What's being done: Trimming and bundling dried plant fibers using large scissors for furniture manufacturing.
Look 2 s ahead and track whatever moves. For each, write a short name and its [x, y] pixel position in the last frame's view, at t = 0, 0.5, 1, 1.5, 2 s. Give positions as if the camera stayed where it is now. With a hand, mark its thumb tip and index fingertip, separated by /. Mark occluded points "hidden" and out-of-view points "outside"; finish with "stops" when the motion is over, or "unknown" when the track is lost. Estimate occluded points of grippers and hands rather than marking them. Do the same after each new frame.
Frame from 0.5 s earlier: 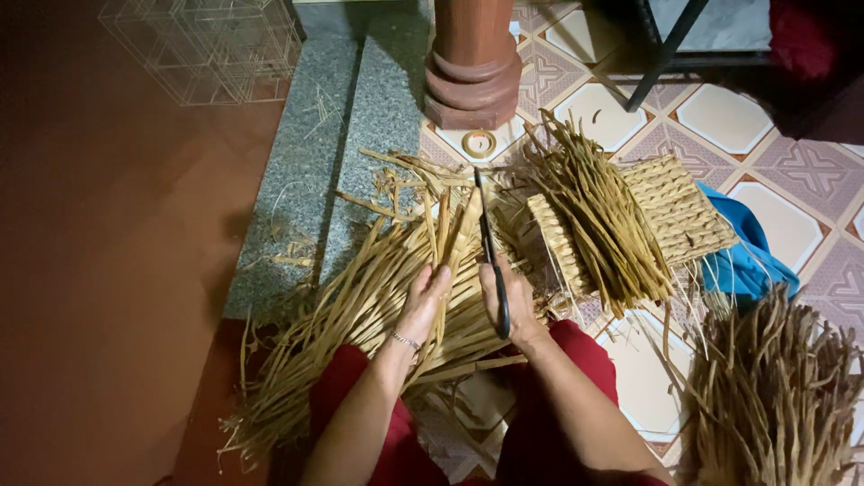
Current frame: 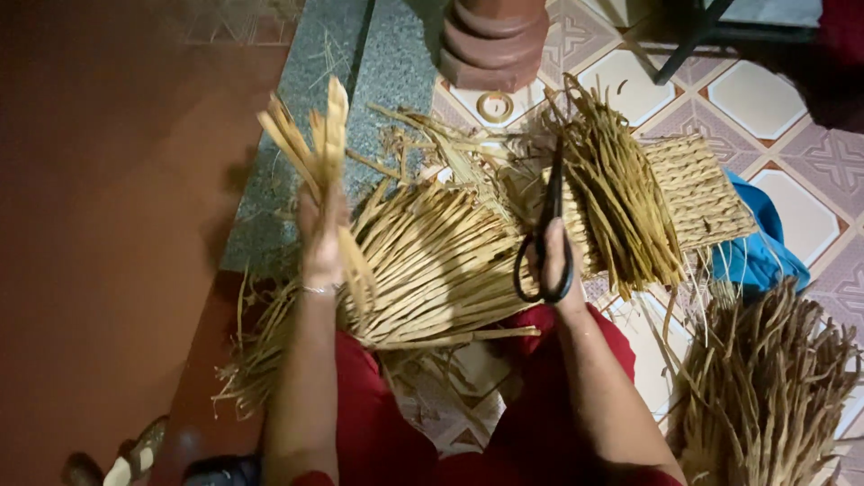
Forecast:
large black scissors: [549, 227] [576, 220] [576, 218] [548, 233] [534, 220]
small bunch of pale dried fibers: [328, 189] [430, 228] [441, 245] [436, 220] [433, 256]
left hand: [338, 185]/[342, 172] [435, 241]/[431, 249] [450, 261]/[444, 253] [452, 223]/[443, 224] [453, 264]/[458, 266]
right hand: [558, 219]/[531, 236] [593, 215]/[551, 228] [593, 218]/[551, 222] [556, 230]/[535, 247] [506, 243]/[509, 232]

